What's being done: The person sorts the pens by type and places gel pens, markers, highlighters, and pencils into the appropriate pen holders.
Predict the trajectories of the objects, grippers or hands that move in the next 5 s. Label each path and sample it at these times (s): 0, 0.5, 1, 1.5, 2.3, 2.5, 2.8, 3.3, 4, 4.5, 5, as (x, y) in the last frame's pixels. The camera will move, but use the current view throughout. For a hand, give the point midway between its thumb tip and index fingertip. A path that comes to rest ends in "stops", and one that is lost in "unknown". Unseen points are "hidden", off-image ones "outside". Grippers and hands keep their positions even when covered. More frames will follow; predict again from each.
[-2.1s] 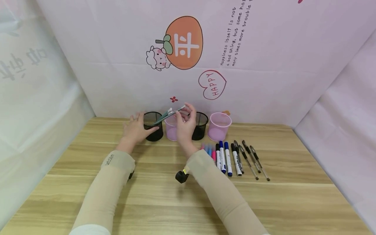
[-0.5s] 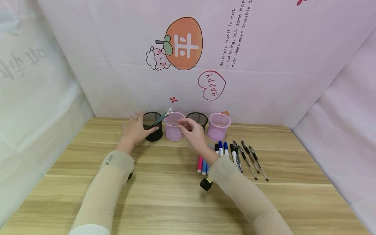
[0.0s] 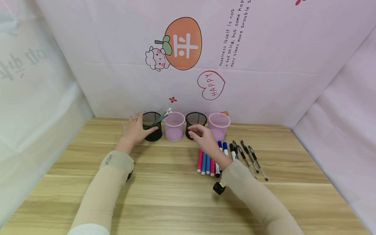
pink highlighter: (200, 160) (200, 160) (200, 160) (200, 160) (196, 158) (196, 158) (196, 159) (195, 158) (195, 158) (196, 156) (197, 151)
right hand: (192, 131) (199, 136) (204, 139) (205, 141) (198, 142) (197, 142) (195, 144) (194, 148) (194, 149) (195, 146) (196, 140)

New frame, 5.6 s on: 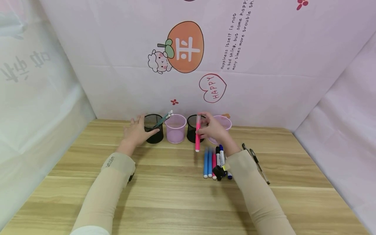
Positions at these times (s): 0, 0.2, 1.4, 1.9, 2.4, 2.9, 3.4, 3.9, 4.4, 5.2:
pink highlighter: (198, 134) (196, 127) (184, 120) (176, 127) stops
right hand: (201, 123) (202, 115) (193, 114) (192, 118) (193, 120) (198, 128) (203, 136) (207, 141) (208, 143) (202, 145)

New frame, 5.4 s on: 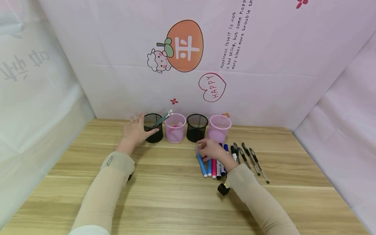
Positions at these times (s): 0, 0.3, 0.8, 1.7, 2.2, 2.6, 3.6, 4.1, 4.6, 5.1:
blue highlighter: (201, 163) (201, 162) (201, 162) (200, 157) (199, 143) (198, 132) (198, 110) (191, 115) (178, 125) (178, 125)
right hand: (201, 147) (200, 151) (198, 152) (198, 146) (200, 132) (202, 119) (207, 101) (202, 108) (196, 113) (193, 121)

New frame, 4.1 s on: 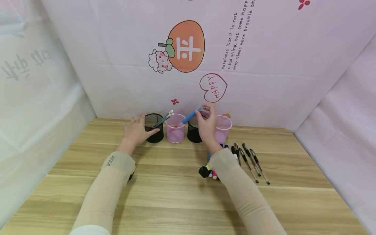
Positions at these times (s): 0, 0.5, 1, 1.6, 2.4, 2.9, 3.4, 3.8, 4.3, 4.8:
blue highlighter: (192, 116) (179, 126) stops
right hand: (202, 108) (197, 114) (194, 122) (197, 130) (205, 140) (211, 142) (213, 143) (211, 145) (208, 144) (203, 152)

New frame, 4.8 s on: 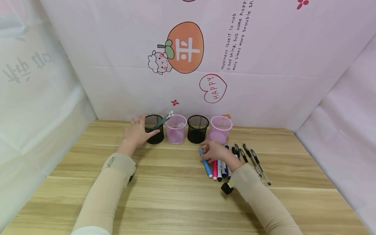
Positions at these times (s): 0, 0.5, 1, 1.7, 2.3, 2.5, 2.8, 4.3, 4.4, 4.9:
blue highlighter: (206, 163) (205, 163) (205, 163) (206, 156) (203, 144) (202, 139) (201, 129) (194, 117) (193, 117) (184, 122)
right hand: (204, 153) (202, 153) (202, 153) (204, 147) (202, 133) (204, 128) (206, 117) (207, 111) (206, 111) (198, 116)

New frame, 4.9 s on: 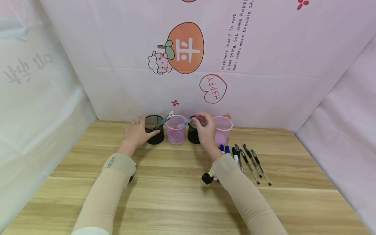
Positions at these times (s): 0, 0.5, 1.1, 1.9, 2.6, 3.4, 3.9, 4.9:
pink highlighter: (214, 169) (214, 169) (214, 169) (214, 169) (214, 169) (210, 165) (208, 164) (207, 163)
right hand: (198, 117) (196, 122) (206, 127) (212, 141) (217, 146) (211, 147) (208, 155) (206, 156)

